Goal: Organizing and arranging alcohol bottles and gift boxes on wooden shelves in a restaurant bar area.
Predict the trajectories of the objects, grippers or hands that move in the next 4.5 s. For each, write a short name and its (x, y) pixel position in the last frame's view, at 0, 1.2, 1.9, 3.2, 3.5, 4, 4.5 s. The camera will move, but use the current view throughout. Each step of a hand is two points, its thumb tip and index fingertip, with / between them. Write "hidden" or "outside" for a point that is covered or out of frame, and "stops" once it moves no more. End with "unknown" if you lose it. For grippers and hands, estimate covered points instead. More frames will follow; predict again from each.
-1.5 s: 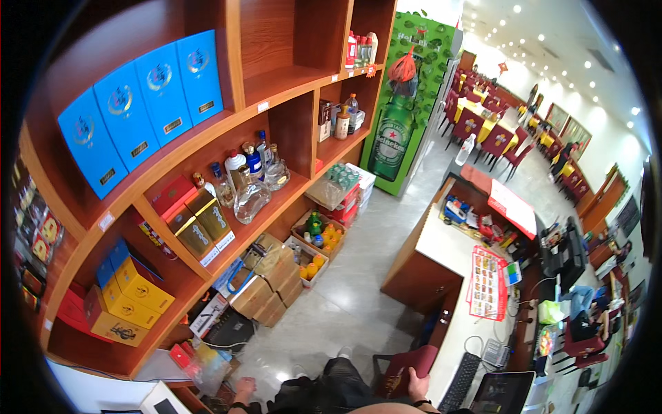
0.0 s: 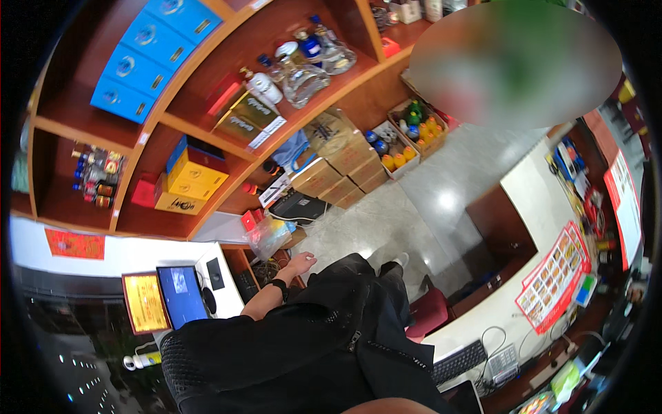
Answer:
left hand: (316, 260)/(313, 258) (193, 181)/(173, 166) (190, 184)/(173, 171) (231, 148)/(218, 135) (244, 96)/(226, 83) (251, 95)/(231, 80) (249, 107)/(228, 90)
right hand: (414, 309)/(430, 313) (253, 209)/(253, 202) (186, 186)/(178, 175) (335, 82)/(343, 64) (340, 89)/(345, 68) (339, 84)/(345, 63) (325, 81)/(324, 77)

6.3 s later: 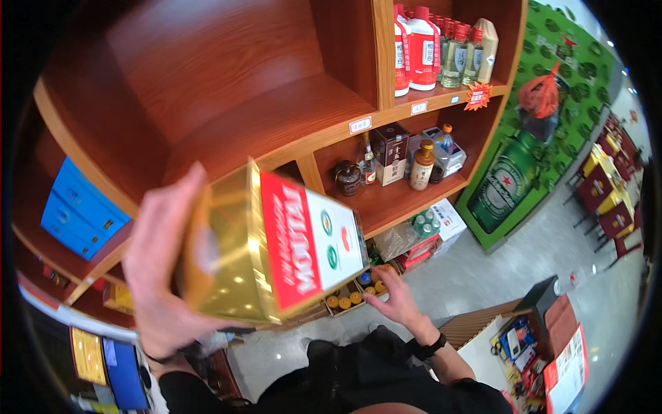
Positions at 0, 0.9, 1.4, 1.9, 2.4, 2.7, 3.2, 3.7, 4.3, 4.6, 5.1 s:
gold Moutai box: (233, 259) (139, 168) (139, 175) (140, 182) (118, 185) (130, 198) stops
gold Moutai box: (279, 243) (176, 123) (186, 136) (183, 140) (143, 143) (154, 150) (155, 170) stops
red gift box: (182, 238) (182, 238) (182, 238) (182, 238) (182, 238) (182, 238) (185, 247) (173, 274) (171, 325) (183, 326) (335, 143)
left hand: (269, 292)/(202, 162) (152, 111)/(152, 67) (149, 124)/(154, 67) (161, 179)/(124, 157) (169, 200)/(146, 177) (169, 237)/(155, 222) (181, 262)/(172, 247) (178, 299)/(168, 283) (191, 343)/(159, 320) (205, 344)/(167, 307) (287, 259)/(228, 191)
right hand: (367, 296)/(375, 268) (415, 291)/(414, 281) (345, 264)/(339, 239) (188, 184)/(201, 130) (212, 175)/(214, 154) (224, 164)/(225, 146) (198, 296)/(185, 277) (179, 285)/(156, 260) (170, 343)/(142, 316) (186, 349)/(151, 304) (338, 255)/(357, 175)

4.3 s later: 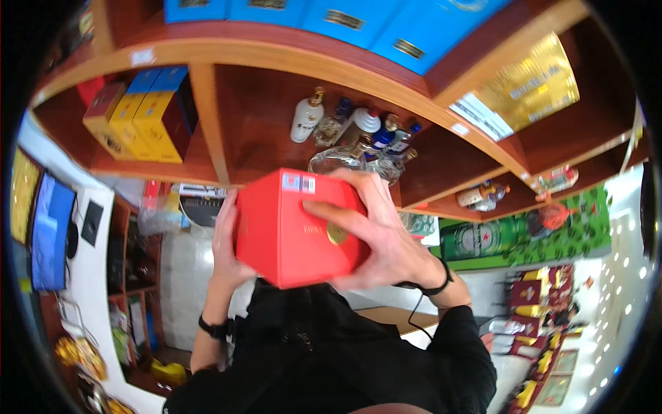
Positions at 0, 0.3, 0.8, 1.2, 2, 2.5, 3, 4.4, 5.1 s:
gold Moutai box: (507, 78) (507, 78) (507, 78) (507, 78) (521, 49) (515, 40) (504, 33) stops
gold Moutai box: (530, 98) (530, 98) (530, 98) (530, 98) (549, 84) (538, 77) (530, 70) stops
red gift box: (302, 228) (398, 253) (544, 190) (551, 122) (508, 0) outside hidden hidden hidden
wide flat clear glass bottle: (336, 160) (336, 160) (336, 160) (336, 160) (336, 160) (336, 160) (336, 160) (339, 159) (265, 151)
round clear glass bottle: (389, 167) (389, 167) (389, 167) (389, 167) (389, 167) (389, 167) (389, 167) (388, 166) (321, 161)
left hand: (278, 257)/(234, 202) (366, 271)/(351, 202) (529, 232)/(531, 171) (533, 142)/(556, 126) (519, 123)/(530, 83) (516, 119)/(542, 83) (438, 203)/(454, 189) (338, 172)/(331, 141) (283, 159)/(254, 147)
right hand: (334, 268)/(308, 204) (458, 286)/(470, 218) (526, 238)/(539, 206) (562, 151)/(568, 140) (540, 77)/(511, 60) (546, 69)/(519, 48) (505, 226)/(507, 214) (388, 172)/(406, 159) (315, 167)/(340, 154)

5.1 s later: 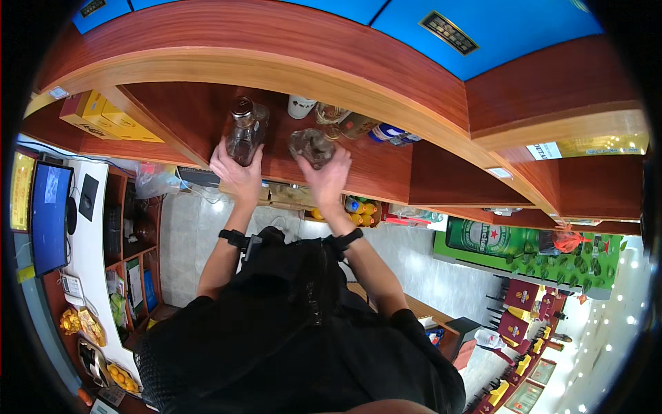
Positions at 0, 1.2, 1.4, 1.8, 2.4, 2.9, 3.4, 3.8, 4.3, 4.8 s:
wide flat clear glass bottle: (245, 135) (231, 127) stops
round clear glass bottle: (312, 147) (263, 119) stops
blue bottle with gold cap: (385, 131) (385, 131) (385, 131) (397, 137) (416, 146) (486, 247) (611, 193) (588, 147) (595, 155) (588, 139)
flat clear bottle with blue cap: (405, 138) (405, 138) (405, 138) (409, 153) (415, 178) (517, 258) (603, 191) (593, 150) (606, 171) (591, 150)
left hand: (263, 147)/(227, 135) (306, 163)/(305, 147) (379, 148)/(381, 129) (403, 124)/(406, 112) (435, 162)/(443, 138) (522, 265)/(551, 221) unknown
right hand: (300, 157)/(334, 143) (396, 160)/(415, 152) (408, 132)/(433, 127) (401, 133)/(413, 125) (409, 195)/(423, 183) (509, 277)/(519, 247) (595, 230)/(604, 201) (587, 188)/(595, 163) (593, 201)/(609, 196) (570, 244)/(578, 244)

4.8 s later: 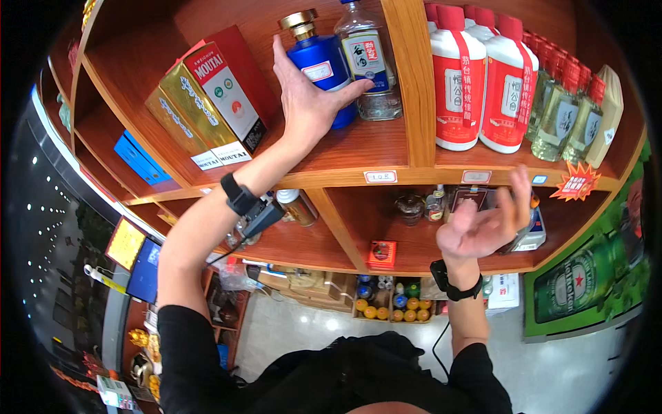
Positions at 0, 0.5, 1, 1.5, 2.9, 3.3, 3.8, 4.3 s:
blue bottle with gold cap: (321, 75) (338, 65) (335, 52) (338, 67) stops
clear bottle with tall navy cap: hidden hidden hidden hidden hidden (275, 220) (272, 261) (217, 172)
white bottle with gold label and red cap: (296, 206) (296, 206) (296, 206) (296, 206) (288, 217) (298, 224) (297, 266) (297, 168)
left hand: (368, 88)/(278, 41) (375, 86)/(297, 43) (371, 76)/(303, 34) (329, 120)/(274, 64) (278, 215)/(272, 211) (279, 230)/(267, 210) (271, 274)/(270, 243) (197, 212)/(210, 145)
right hand: (469, 204)/(503, 188) (502, 195)/(539, 165) (501, 195)/(538, 163) (507, 191)/(536, 165) (277, 220)/(293, 206) (284, 235)/(306, 221) (281, 276)/(317, 257) (237, 215)/(313, 144)

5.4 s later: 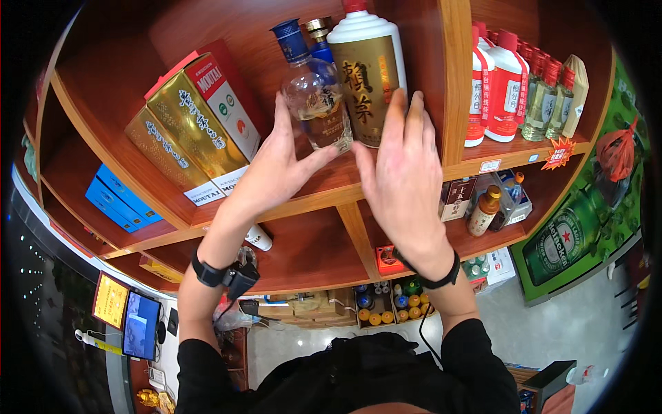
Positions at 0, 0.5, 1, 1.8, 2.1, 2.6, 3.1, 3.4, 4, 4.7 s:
clear bottle with tall navy cap: (316, 98) (327, 97) (351, 133) (358, 129) stops
white bottle with gold label and red cap: (369, 75) (379, 69) (385, 105) (394, 98) stops
white bottle with gold cap: (259, 238) (259, 238) hidden hidden hidden (274, 241) (335, 278) (324, 207) (295, 158) (261, 154)
left hand: (338, 147)/(287, 88) (342, 129)/(316, 96) (349, 126)/(327, 94) (273, 312)/(268, 307) (221, 325)/(217, 318) (221, 310)/(217, 303) (328, 306)/(297, 260) (350, 262)/(287, 209) (312, 149)/(259, 130) (300, 119)/(254, 96)
right hand: (366, 141)/(401, 90) (377, 140)/(401, 91) (351, 165)/(390, 117) (311, 297)/(311, 293) (250, 264)/(258, 236) (257, 253)/(264, 233) (290, 293)/(316, 241) (359, 307)/(389, 222) (467, 276)/(467, 248) (453, 298)/(452, 286)

